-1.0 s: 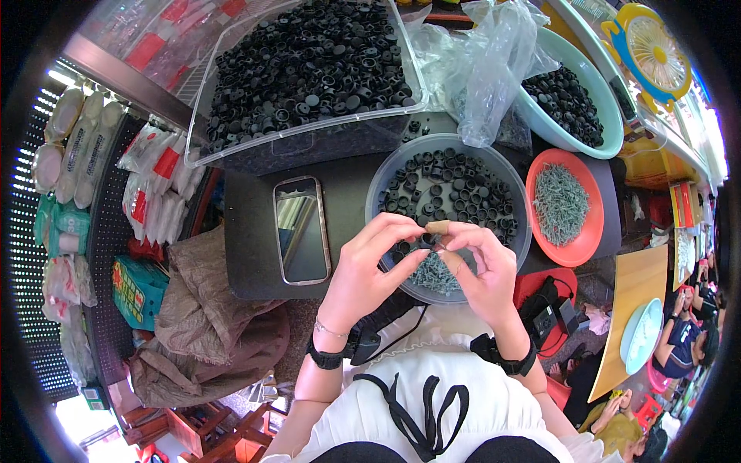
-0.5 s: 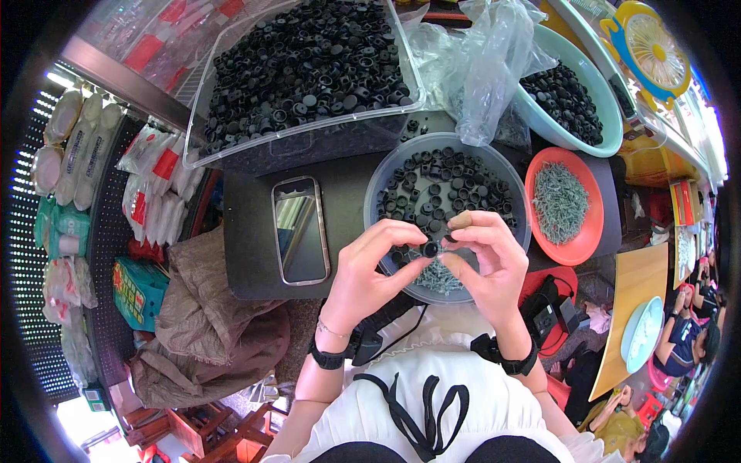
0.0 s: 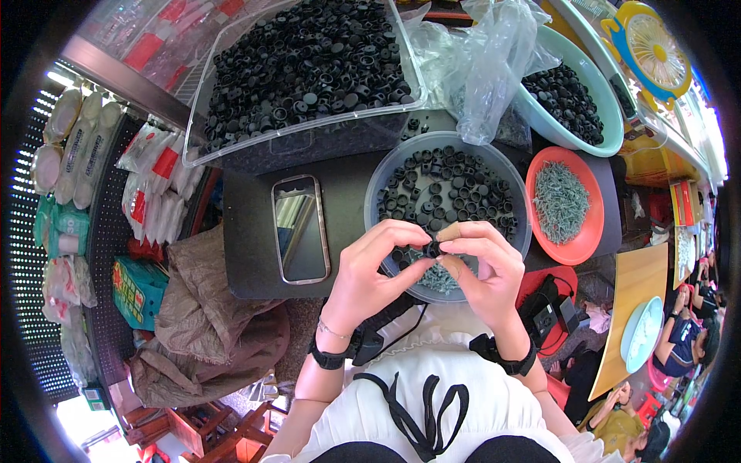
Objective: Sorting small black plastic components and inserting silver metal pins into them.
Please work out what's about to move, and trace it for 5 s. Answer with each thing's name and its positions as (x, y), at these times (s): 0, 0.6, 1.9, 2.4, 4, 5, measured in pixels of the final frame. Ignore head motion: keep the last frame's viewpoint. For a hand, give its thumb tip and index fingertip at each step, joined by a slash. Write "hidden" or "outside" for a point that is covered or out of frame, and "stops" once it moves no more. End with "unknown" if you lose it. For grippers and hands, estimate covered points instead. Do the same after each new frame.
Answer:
small black plastic cap: hidden hidden (419, 230) (420, 231) (457, 231) (451, 234)
left hand: (424, 263)/(422, 242) (426, 264)/(432, 242) (419, 244)/(420, 220) (419, 241)/(423, 222) (454, 244)/(461, 209) (448, 246)/(453, 218)
right hand: (436, 261)/(441, 246) (443, 264)/(448, 251) (506, 210)/(508, 197) (476, 235)/(473, 218) (467, 236)/(472, 224) (460, 241)/(464, 224)

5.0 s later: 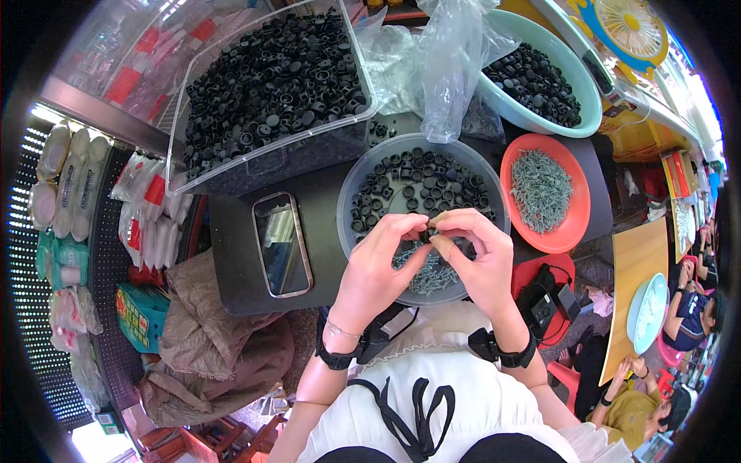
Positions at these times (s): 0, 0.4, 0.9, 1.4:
left hand: (424, 248)/(424, 220) (415, 245)/(411, 212) (423, 251)/(418, 223) (426, 252)/(432, 226)

